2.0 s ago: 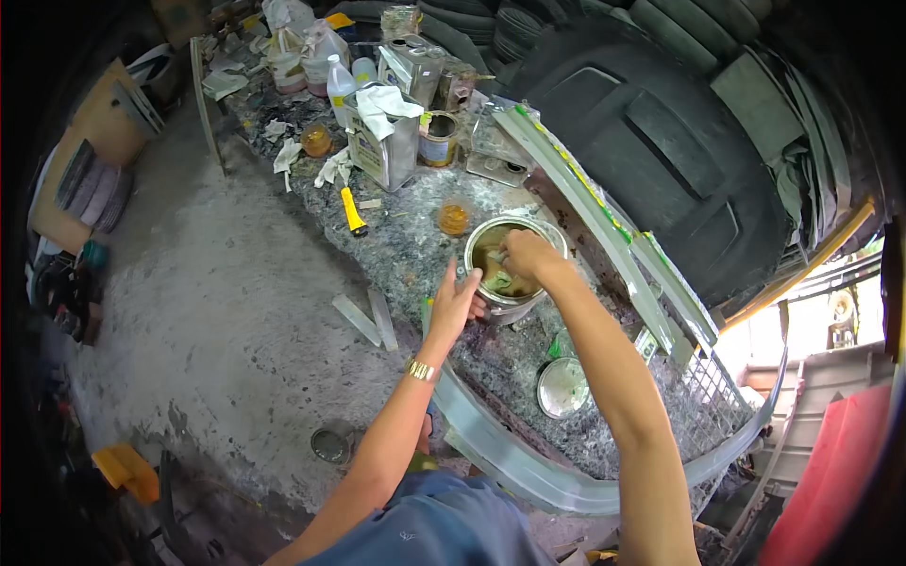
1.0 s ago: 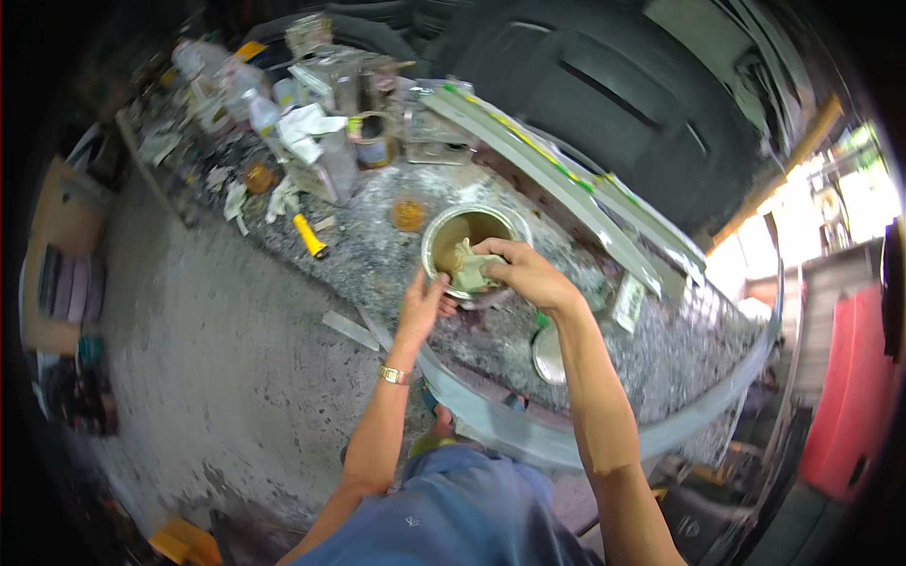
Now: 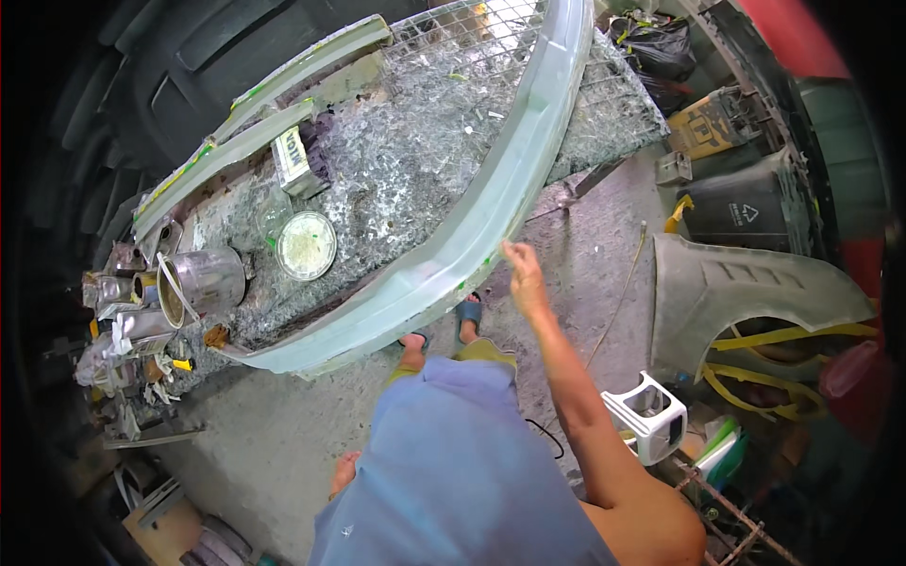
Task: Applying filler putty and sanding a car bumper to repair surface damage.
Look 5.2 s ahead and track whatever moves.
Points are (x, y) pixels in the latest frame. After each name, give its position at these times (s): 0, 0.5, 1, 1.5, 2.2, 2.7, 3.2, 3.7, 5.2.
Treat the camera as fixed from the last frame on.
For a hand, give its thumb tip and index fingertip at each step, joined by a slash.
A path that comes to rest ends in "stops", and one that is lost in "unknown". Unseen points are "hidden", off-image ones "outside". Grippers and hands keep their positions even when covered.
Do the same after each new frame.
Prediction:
pale green rag: (505, 250) (512, 235) (455, 300) (383, 334) (411, 333) (383, 336) (287, 355) (384, 320) (495, 265)
left hand: (359, 452)/(363, 454) (354, 422)/(358, 422) (339, 434)/(344, 437) (310, 432)/(316, 434) (313, 404)/(321, 401) (317, 411)/(323, 410) (331, 399)/(340, 394) (346, 391)/(348, 368) (389, 363)/(388, 351)
right hand: (517, 271)/(503, 245) (523, 260)/(512, 231) (466, 319)/(454, 293) (400, 356)/(383, 329) (415, 355)/(410, 327) (395, 360)/(378, 335) (300, 363)/(285, 356) (398, 327)/(385, 333) (500, 287)/(490, 259)

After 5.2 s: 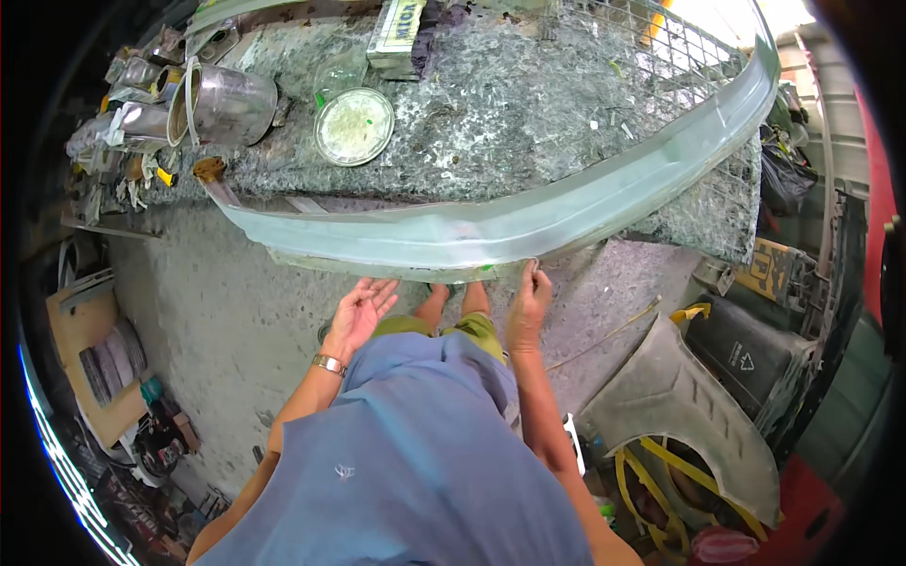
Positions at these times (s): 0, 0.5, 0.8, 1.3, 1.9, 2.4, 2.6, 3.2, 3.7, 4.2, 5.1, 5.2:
pale green rag: (532, 266) (526, 263) (638, 215) (509, 219) (641, 189) (567, 238) (653, 192) (654, 192) (542, 250) (480, 261) (488, 263) (478, 256)
left hand: (370, 291)/(377, 278) (362, 292)/(369, 282) (362, 289)/(376, 272) (404, 300)/(413, 283) (418, 310)/(418, 295) (417, 317)/(417, 300) (428, 307)/(424, 292) (430, 311)/(424, 296) (443, 339)/(439, 328) (475, 305)/(468, 285) stops
right hand: (523, 288)/(532, 259) (528, 285)/(525, 256) (623, 237)/(638, 210) (521, 240)/(505, 214) (662, 192)/(642, 189) (583, 247)/(567, 246) (669, 199)/(648, 196) (666, 200)/(653, 200) (554, 258)/(543, 252) (504, 265)/(478, 265) (505, 264)/(488, 257) (489, 264)/(472, 258)

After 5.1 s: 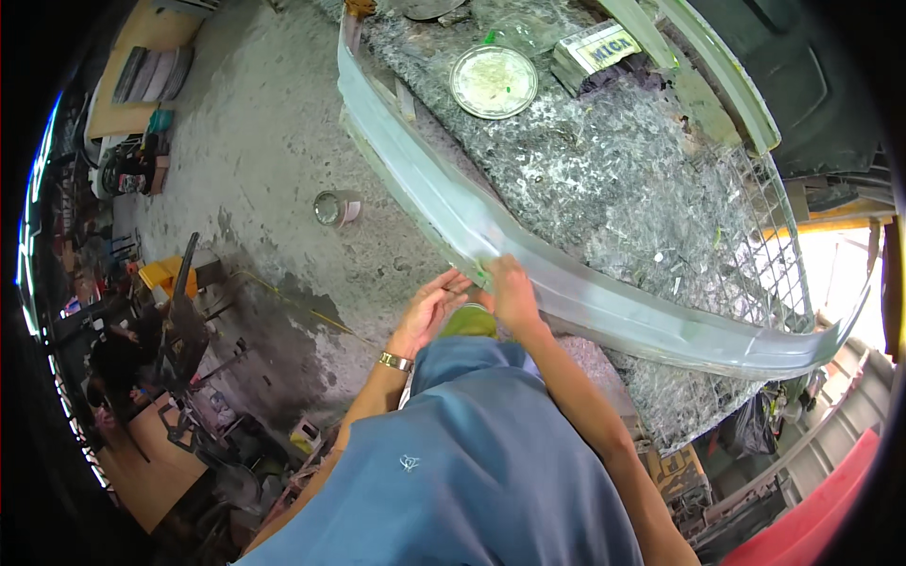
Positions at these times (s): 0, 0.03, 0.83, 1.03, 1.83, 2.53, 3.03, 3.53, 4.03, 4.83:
pale green rag: (484, 270) (482, 259) (497, 259) (484, 268) (558, 311) (733, 347) (606, 325) (635, 352) (658, 328) (553, 275)
left hand: (448, 292)/(458, 273) (449, 292)/(460, 273) (462, 294)/(466, 282) (466, 294)/(470, 284) (475, 304)/(477, 288) (451, 296)/(455, 279) (412, 299)/(417, 287) (386, 260)/(393, 252) (368, 219)/(376, 213) (344, 246)/(352, 242)
right hand: (496, 283)/(489, 267) (484, 272)/(477, 256) (519, 282)/(501, 264) (500, 288)/(482, 269) (576, 330)/(560, 314) (733, 365)/(732, 347) (594, 343)/(604, 323) (615, 353)/(633, 343) (647, 338)/(649, 328) (551, 291)/(558, 279)

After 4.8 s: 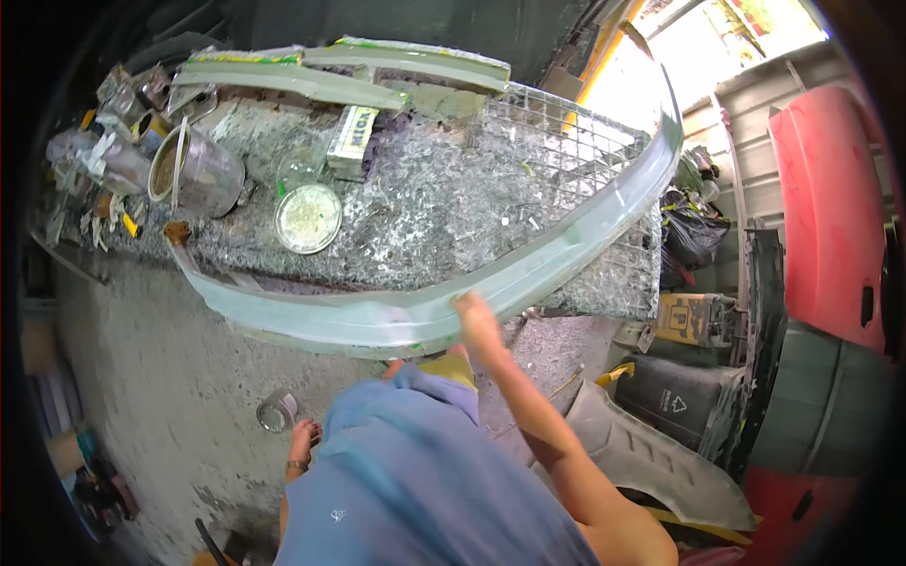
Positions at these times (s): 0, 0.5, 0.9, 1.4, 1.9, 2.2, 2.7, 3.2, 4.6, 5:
pale green rag: (459, 301) (546, 237) (413, 288) (498, 272) (320, 291) (175, 341) (226, 287) (191, 172) (173, 173) (228, 253)
left hand: (312, 426)/(315, 419) (287, 412)/(287, 405) (299, 424)/(302, 421) (314, 432)/(314, 425) (327, 433)/(327, 426) (330, 442)/(329, 435) (340, 432)/(343, 431) (208, 360)/(210, 355) (168, 191)/(176, 188) (138, 206)/(145, 202)
right hand: (468, 312)/(464, 300) (517, 260)/(543, 234) (449, 283)/(448, 255) (472, 295)/(493, 268) (303, 314)/(309, 289) (198, 332)/(179, 312) (230, 295)/(223, 273) (192, 167)/(195, 163) (175, 163)/(172, 162) (241, 257)/(236, 227)

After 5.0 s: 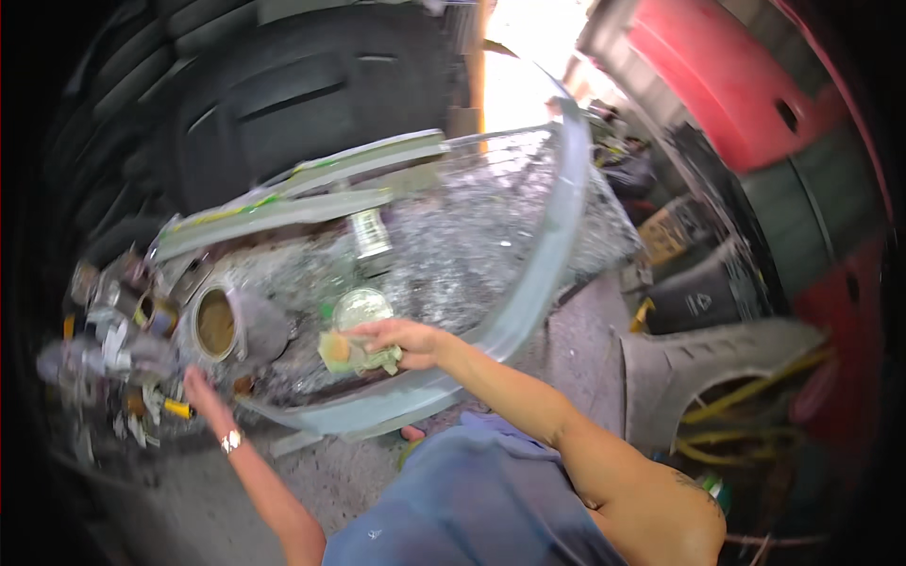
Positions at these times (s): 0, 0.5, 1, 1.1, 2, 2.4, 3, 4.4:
pale green rag: (354, 354) (605, 315) (601, 213) (596, 204) (587, 223) (576, 275) (542, 331) (582, 192)
left hand: (197, 365)/(200, 360) (458, 433)/(468, 437) (503, 459)/(501, 464) (511, 443)/(508, 448) (555, 404)/(555, 406) (576, 405)/(576, 405) (558, 400)/(556, 402) (616, 375)/(614, 377)
right hand: (375, 347)/(347, 332) (611, 320)/(596, 303) (606, 224)/(597, 205) (605, 216)/(594, 200) (597, 234)/(586, 220) (585, 275)/(573, 268) (563, 333)/(542, 330) (588, 191)/(582, 191)

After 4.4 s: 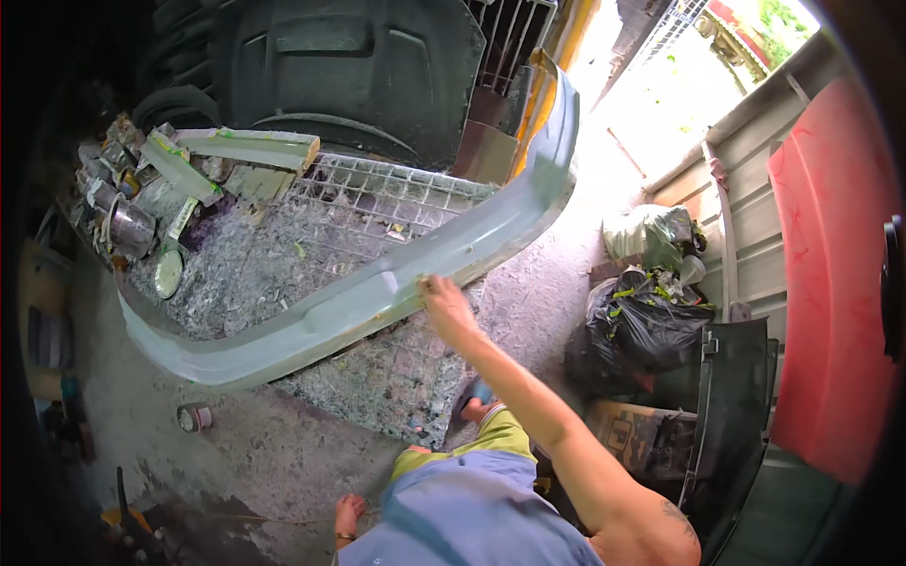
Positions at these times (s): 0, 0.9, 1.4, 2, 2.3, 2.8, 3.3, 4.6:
pale green rag: (423, 286) (494, 248) (563, 208) (503, 257) (559, 219) (542, 215) (348, 257) (404, 293)
left hand: (352, 496)/(357, 496) (459, 469)/(462, 470) (465, 452)/(467, 453) (460, 447)/(463, 447) (464, 443)/(467, 444) (461, 441)/(465, 440) (512, 441)/(515, 438) (526, 434)/(528, 430)
right hand: (430, 290)/(431, 284) (511, 268)/(493, 242) (574, 229)/(563, 203) (523, 273)/(506, 252) (575, 227)/(558, 207) (555, 216)/(541, 216) (371, 248)/(343, 259) (431, 275)/(417, 298)

